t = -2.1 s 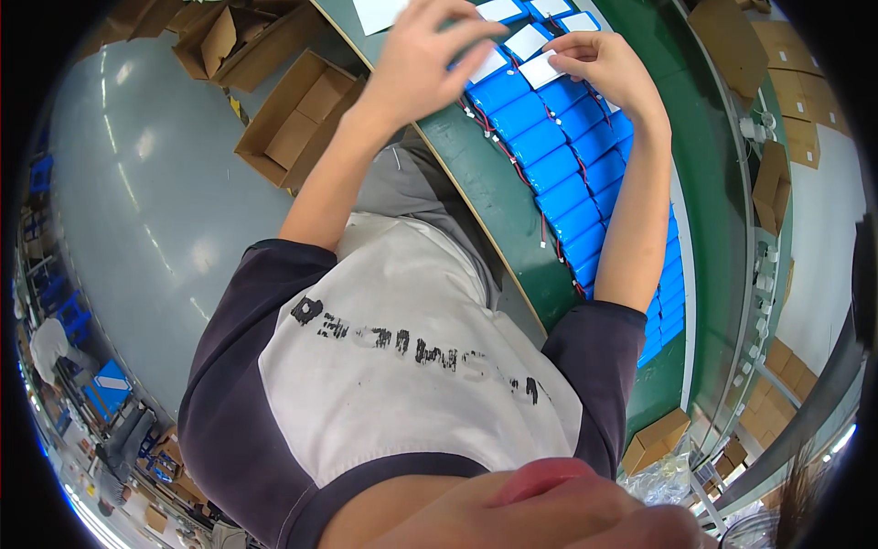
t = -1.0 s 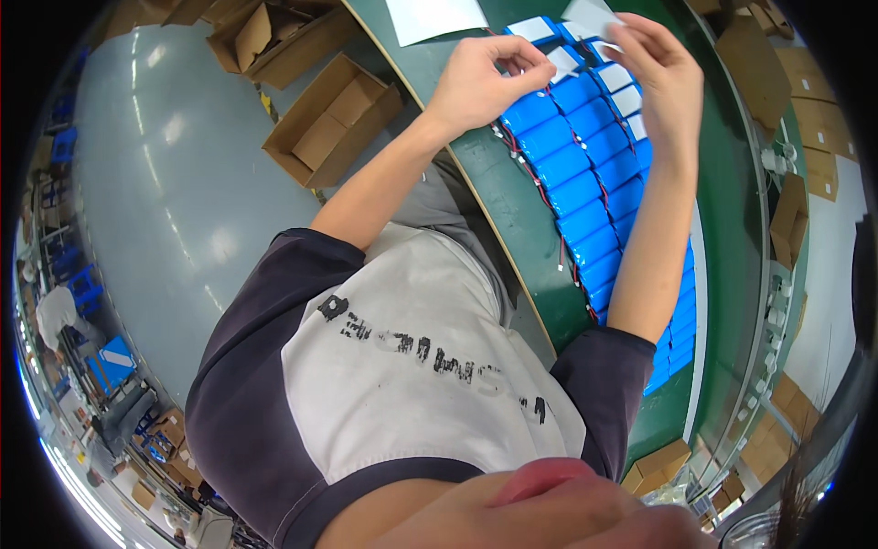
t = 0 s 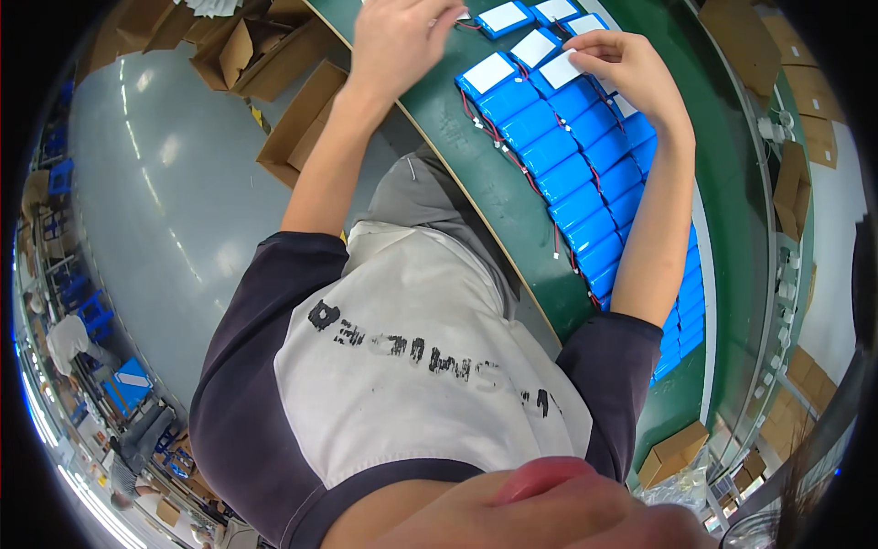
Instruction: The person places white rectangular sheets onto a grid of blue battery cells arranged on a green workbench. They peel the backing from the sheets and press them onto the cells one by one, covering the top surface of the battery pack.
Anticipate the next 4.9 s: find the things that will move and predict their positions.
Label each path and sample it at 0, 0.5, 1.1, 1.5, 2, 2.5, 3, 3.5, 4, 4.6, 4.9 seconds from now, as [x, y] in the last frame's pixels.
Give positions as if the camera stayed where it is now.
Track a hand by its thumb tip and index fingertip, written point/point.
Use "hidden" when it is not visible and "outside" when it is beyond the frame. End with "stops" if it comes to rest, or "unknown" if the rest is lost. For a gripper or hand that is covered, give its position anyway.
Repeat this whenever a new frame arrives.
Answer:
white label backing sheet: [382, 24] [382, 24] [346, 27] [440, 83] [461, 48] [524, 49] [572, 45] [524, 52] [473, 47] [377, 23] [382, 46]
strip of white labels: hidden hidden hidden hidden hidden hidden hidden hidden outside [601, 14] [540, 127]
left hand: [461, 12]/[454, 11] [534, 81]/[537, 67] [364, 106]/[374, 58] [428, 160]/[452, 132] outside outside outside outside outside outside outside
right hand: [575, 58]/[571, 50] [565, 53]/[567, 28] [569, 25]/[571, 23] [484, 32]/[479, 24] [528, 6]/outside outside outside outside outside outside [540, 96]/[541, 99]

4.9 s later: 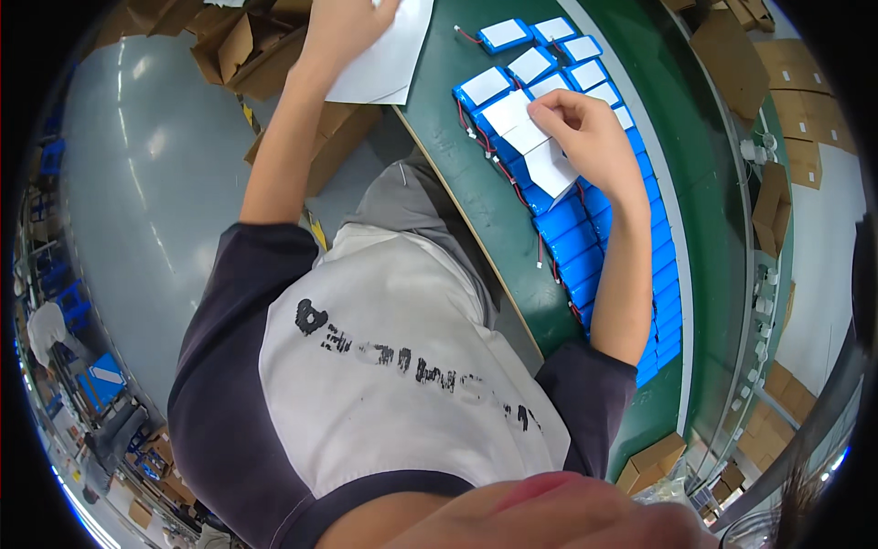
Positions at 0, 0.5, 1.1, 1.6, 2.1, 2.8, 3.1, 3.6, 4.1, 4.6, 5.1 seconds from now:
white label backing sheet: [388, 52] [364, 95] stops
strip of white labels: [531, 141] [525, 140] [520, 140] [540, 151] [533, 158] [540, 163] stops
left hand: outside [474, 118]/[490, 108] [478, 125]/[491, 115] [475, 123]/[498, 103] [482, 155]/[517, 127] [466, 156]/[496, 132] [466, 157]/[497, 131] [469, 152]/[499, 121] [470, 151]/[506, 120] [470, 152]/[514, 122] [474, 162]/[514, 136]
right hand: [533, 112]/[533, 114] [525, 111]/[531, 113] [522, 113]/[530, 108] [543, 125]/[540, 108] [533, 132]/[537, 119] [542, 131]/[544, 127] [540, 128]/[541, 120] [535, 131]/[540, 119] [544, 126]/[544, 119] stops

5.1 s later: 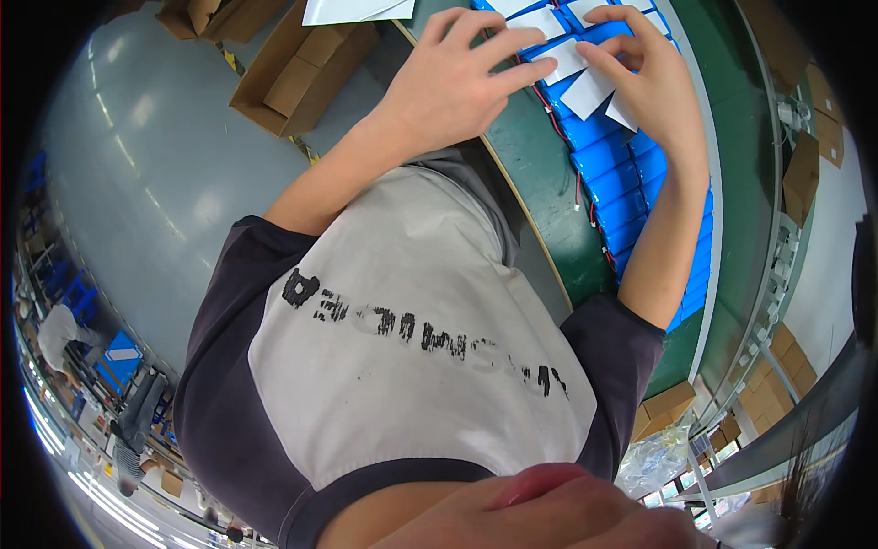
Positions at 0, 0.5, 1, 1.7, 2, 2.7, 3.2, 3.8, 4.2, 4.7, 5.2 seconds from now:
strip of white labels: [586, 91] [689, 100] [630, 54] [722, 66] [706, 44] [639, 71] [638, 82] [641, 74] [677, 63] [631, 62] [586, 94]
left hand: [499, 86]/[551, 59] [532, 79]/[565, 64] [555, 58]/[614, 32] [586, 60]/[614, 37] [670, 30]/[670, 11] [572, 97]/[593, 86] [587, 119]/[607, 111] [597, 123]/[628, 98] [605, 109]/[632, 52] [559, 76]/[587, 20] [539, 110]/[581, 104]
right hand: [581, 49]/[584, 29] [700, 67]/[703, 48] [636, 25]/[646, 21] [730, 50]/[734, 37] [719, 43]/[719, 22] [645, 67]/[635, 49] [636, 61]/[634, 21] [652, 50]/[650, 33] [681, 73]/[672, 55] [662, 65]/[658, 64] [602, 84]/[605, 89]

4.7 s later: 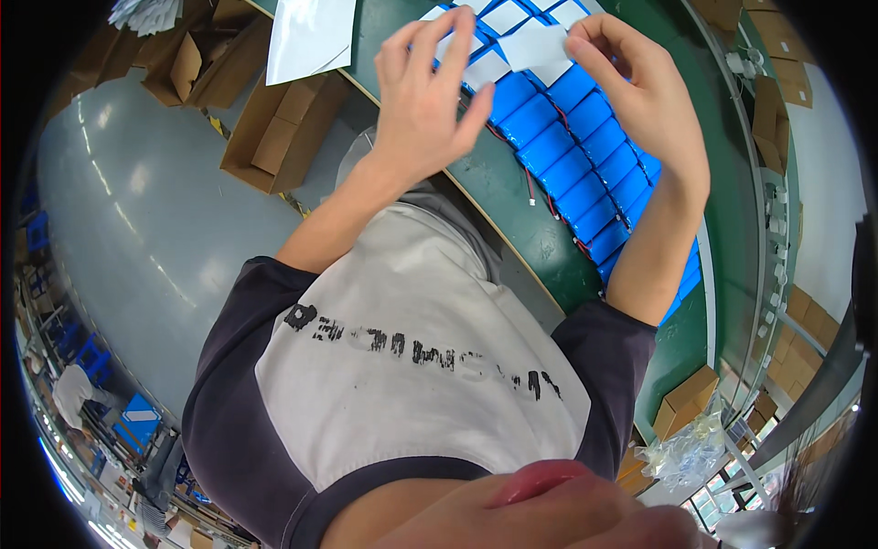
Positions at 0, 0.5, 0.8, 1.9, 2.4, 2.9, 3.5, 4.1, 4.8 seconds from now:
white label backing sheet: hidden hidden hidden hidden hidden hidden hidden [518, 73] [520, 154]
strip of white labels: [532, 47] [511, 93] stops
left hand: [485, 84]/[490, 24] [479, 121]/[512, 104] [475, 131]/[504, 110] unknown
right hand: [569, 42]/[570, 44] [532, 82]/[539, 87] [535, 72]/[551, 67] [563, 51]/[572, 56] [609, 47]/[612, 50] [770, 137]/[767, 136] unknown

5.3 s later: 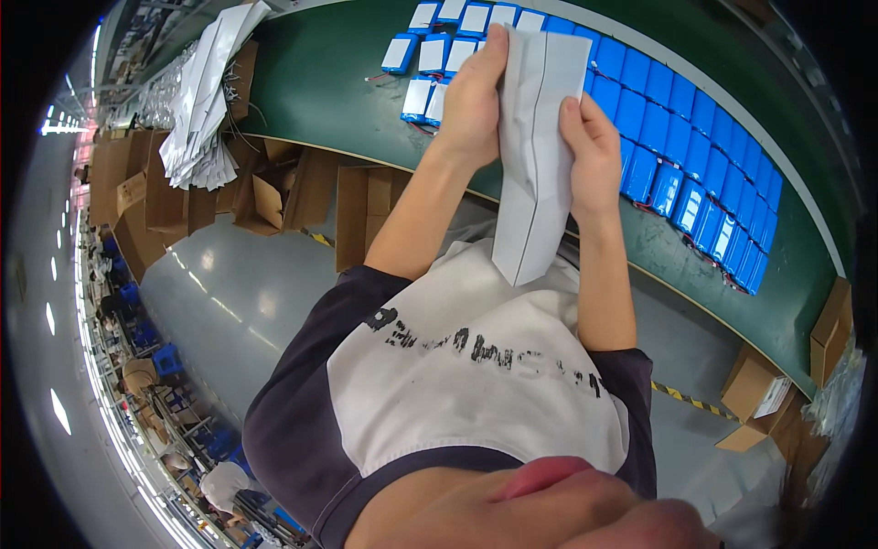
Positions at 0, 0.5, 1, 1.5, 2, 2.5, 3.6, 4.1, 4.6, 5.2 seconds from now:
white label backing sheet: [535, 148] [536, 138] [497, 132] [472, 131] [441, 108] [382, 88] [382, 88] [396, 101] [363, 86] [363, 86]
strip of white labels: hidden hidden hidden [516, 91] [590, 78] [600, 43] [562, 32] [585, 17] [589, 28] [622, 21]
left hand: [490, 28]/[546, 50] [527, 81]/[542, 40] [499, 70]/[507, 29] [471, 62]/[468, 23] [404, 15]/outside [519, 26]/[517, 18] [527, 25]/[520, 15] [397, 60]/[406, 37] [496, 19]/[496, 5] [544, 54]/[554, 25]
right hand: [573, 96]/[544, 88] [581, 102]/[589, 79] [571, 121]/[544, 71] [572, 138]/[538, 76] [642, 66]/[622, 43] [583, 18]/[591, 25] [554, 15]/[561, 25] outside/[583, 10] [577, 14]/[582, 22] outside

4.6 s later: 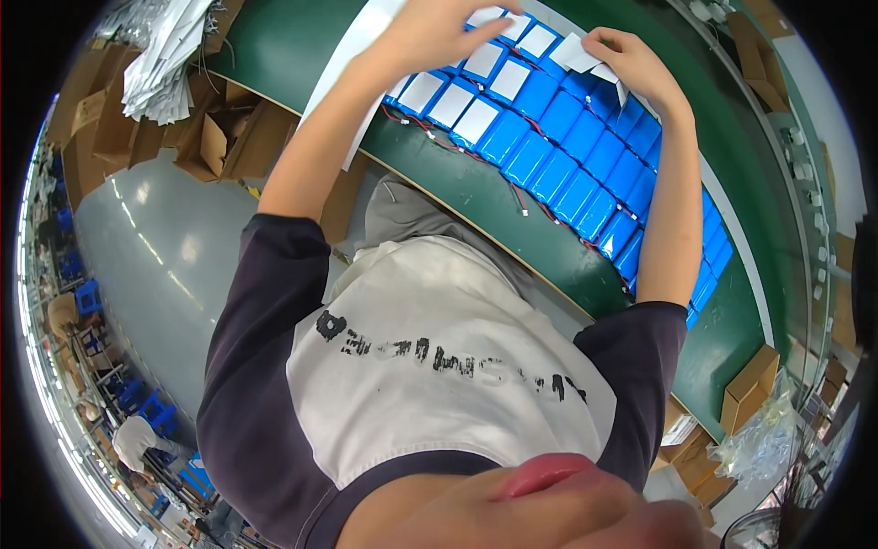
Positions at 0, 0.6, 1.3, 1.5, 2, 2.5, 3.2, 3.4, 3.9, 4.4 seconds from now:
strip of white labels: [590, 60] [627, 64] [607, 88] [646, 74] [622, 109] [651, 115] [637, 72] [638, 73] [653, 118] [631, 117]
left hand: [504, 26]/[510, 12] [536, 72]/[558, 48] [552, 80]/[577, 76] [559, 85]/[579, 76] [559, 86]/[604, 90] [585, 91]/[609, 88] [612, 77]/[627, 29] [614, 74]/[631, 31] [605, 74]/[626, 62] [599, 100]/[620, 100]
right hand: [585, 44]/[586, 52] [627, 36]/[622, 24] [592, 62]/[586, 48] [646, 53]/[639, 31] [614, 86]/[610, 65] [660, 102]/[654, 74] [655, 84]/[675, 76] [664, 80]/[687, 83] [672, 110]/[678, 102] [642, 103]/[650, 86]

